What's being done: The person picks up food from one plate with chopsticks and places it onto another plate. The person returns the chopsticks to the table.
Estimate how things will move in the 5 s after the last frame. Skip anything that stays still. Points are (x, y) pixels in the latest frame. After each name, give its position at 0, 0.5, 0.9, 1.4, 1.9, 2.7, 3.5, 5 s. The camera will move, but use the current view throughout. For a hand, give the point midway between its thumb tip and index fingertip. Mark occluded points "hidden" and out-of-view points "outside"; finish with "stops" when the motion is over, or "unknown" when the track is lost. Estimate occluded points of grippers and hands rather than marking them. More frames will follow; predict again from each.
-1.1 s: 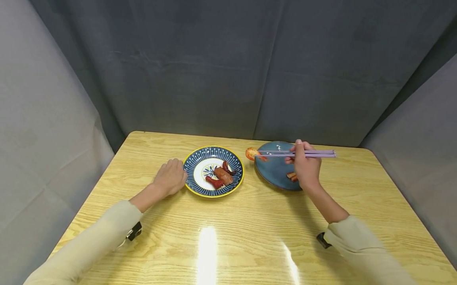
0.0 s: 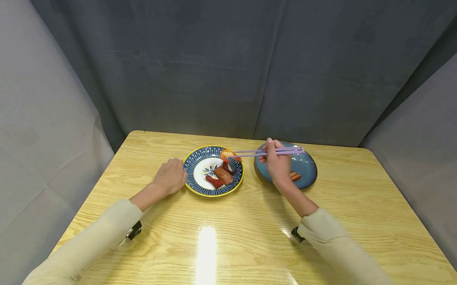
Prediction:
pair of purple chopsticks: (265, 153) (256, 153) (251, 152) (246, 151) (246, 149) (245, 149) (258, 145) (316, 154)
orange shrimp: (228, 155) (221, 158) stops
right hand: (271, 145) (261, 144) (255, 145) (249, 144) (248, 142) (247, 143) (258, 141) (315, 146)

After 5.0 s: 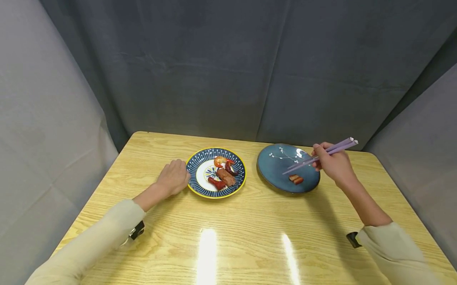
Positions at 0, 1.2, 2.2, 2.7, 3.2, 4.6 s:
pair of purple chopsticks: (319, 158) (325, 164) (319, 155) (304, 151) (289, 150) (254, 152)
small striped pork belly piece: (296, 179) (296, 179) (285, 171) (269, 167) (253, 165) (222, 167)
right hand: (318, 150) (325, 156) (317, 148) (304, 144) (289, 142) (256, 145)

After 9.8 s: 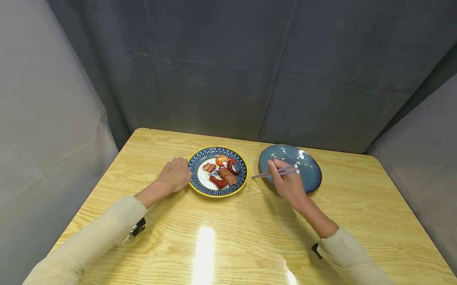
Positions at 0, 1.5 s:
pair of purple chopsticks: (275, 173) (257, 216)
right hand: (276, 169) (260, 216)

